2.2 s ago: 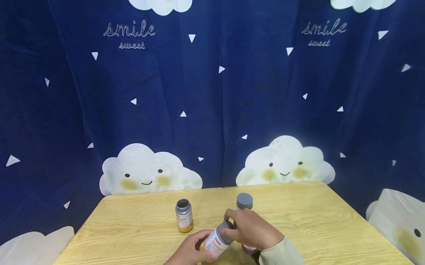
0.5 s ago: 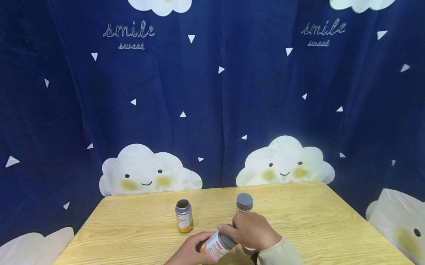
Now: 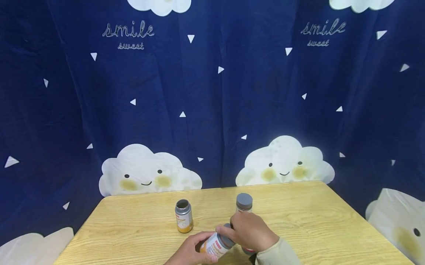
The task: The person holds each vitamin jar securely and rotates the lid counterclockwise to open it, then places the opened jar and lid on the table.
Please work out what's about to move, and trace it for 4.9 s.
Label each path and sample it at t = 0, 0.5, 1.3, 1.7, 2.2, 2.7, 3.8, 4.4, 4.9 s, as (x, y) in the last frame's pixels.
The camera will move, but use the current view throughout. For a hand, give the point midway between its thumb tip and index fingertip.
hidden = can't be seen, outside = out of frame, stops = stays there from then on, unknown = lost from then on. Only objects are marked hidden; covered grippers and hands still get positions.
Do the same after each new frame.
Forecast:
vitamin jar with white and orange label: (214, 247) (214, 246) (214, 245) (214, 244) (214, 244) (215, 242) (216, 214) (216, 211) (213, 213)
gray jar lid with orange inside: (226, 237) (226, 235) (225, 233) (224, 232) (226, 230) (230, 226) (231, 225) (221, 241) (215, 246)
left hand: (219, 242) (219, 242) (219, 241) (218, 240) (219, 240) (219, 240) (219, 214) stops
right hand: (227, 232) (225, 234) (222, 234) (222, 231) (224, 230) (227, 227) (230, 228) (220, 242) (217, 248)

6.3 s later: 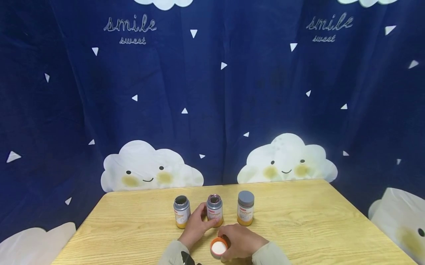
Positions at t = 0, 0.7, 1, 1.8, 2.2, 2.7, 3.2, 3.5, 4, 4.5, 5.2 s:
gray jar lid with orange inside: (218, 247) (219, 249) (221, 258) stops
vitamin jar with white and orange label: (245, 213) (245, 213) (245, 213) (245, 213) (245, 213) (245, 213) (244, 213) (243, 215) (227, 229) (217, 247) (221, 257)
gray jar lid with orange inside: (246, 198) (246, 198) (246, 198) (246, 198) (246, 198) (246, 199) (243, 196) (242, 197) (228, 210) (226, 230) (230, 243)
left hand: (218, 211) (216, 210) (211, 214) (236, 219) (244, 206) (249, 207) (250, 204) (249, 205) (233, 218) (227, 235) (228, 251)
right hand: (222, 250) (220, 245) (223, 235) (244, 219) (254, 212) (254, 213) (256, 214) (257, 214) (251, 217) (232, 231) (231, 247)

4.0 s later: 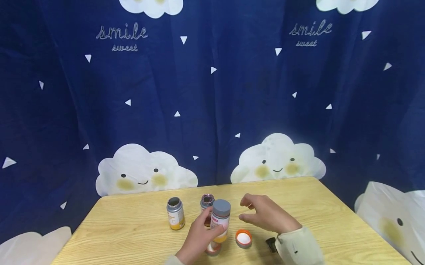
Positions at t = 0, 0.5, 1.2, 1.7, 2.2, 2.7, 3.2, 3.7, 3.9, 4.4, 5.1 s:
vitamin jar with white and orange label: (220, 226) (211, 243) (214, 253) (209, 252) (198, 244) (197, 242) stops
gray jar lid with orange inside: (221, 208) (219, 227) (222, 238) (218, 238) (210, 234) (210, 232) stops
left hand: (225, 215) (219, 231) (221, 246) (216, 245) (206, 239) (204, 239) stops
right hand: (241, 212) (224, 226) (222, 241) (218, 240) (209, 234) (209, 233) (207, 232) (208, 233) (207, 232) stops

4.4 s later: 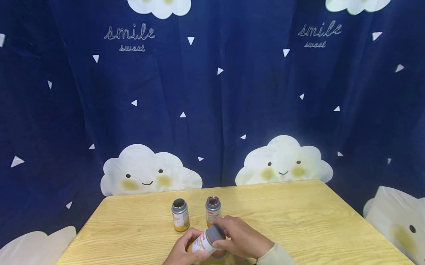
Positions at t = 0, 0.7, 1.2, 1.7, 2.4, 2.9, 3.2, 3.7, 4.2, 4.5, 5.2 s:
right hand: (212, 237) (211, 234) (211, 229) (214, 231) (212, 230) (213, 232) (212, 228) stops

